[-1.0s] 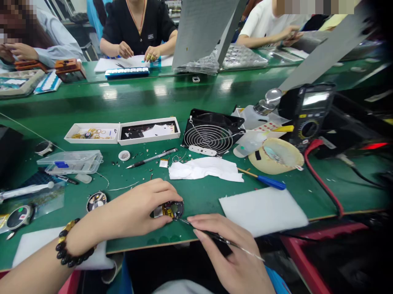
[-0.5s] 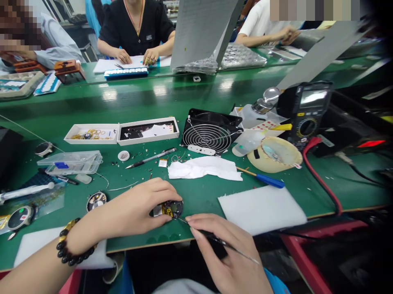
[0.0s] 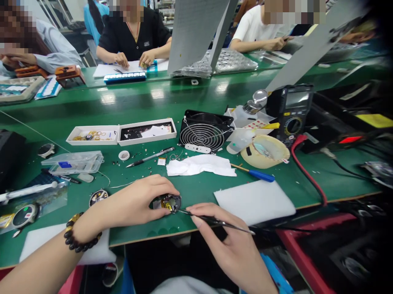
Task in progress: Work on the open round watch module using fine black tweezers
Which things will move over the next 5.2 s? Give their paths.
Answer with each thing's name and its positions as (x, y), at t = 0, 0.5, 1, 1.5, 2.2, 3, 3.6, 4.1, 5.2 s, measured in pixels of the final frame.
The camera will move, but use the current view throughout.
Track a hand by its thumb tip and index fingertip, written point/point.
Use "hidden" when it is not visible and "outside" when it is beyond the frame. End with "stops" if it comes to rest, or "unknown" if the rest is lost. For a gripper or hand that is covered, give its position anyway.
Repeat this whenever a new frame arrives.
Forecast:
fine black tweezers: (216, 221) (224, 183) (222, 185) (222, 186) (221, 187) (213, 205) (211, 203) stops
right hand: (197, 217)/(191, 216) (205, 182)/(200, 176) (204, 184)/(199, 181) (203, 186)/(198, 182) (203, 185)/(198, 182) (195, 206)/(190, 206) stops

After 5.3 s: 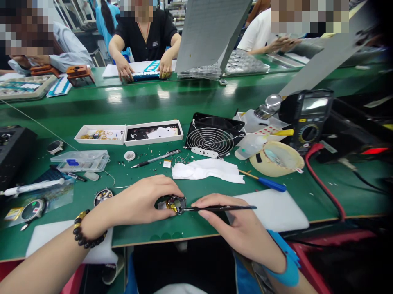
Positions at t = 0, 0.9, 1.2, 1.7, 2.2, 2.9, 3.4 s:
fine black tweezers: (220, 208) (215, 210) (216, 211) (216, 211) (222, 207) (230, 203) (230, 202)
right hand: (201, 210)/(196, 208) (197, 212)/(191, 210) (197, 212)/(192, 211) (197, 213)/(192, 213) (203, 209)/(198, 208) (209, 204)/(206, 202) (209, 204)/(204, 201)

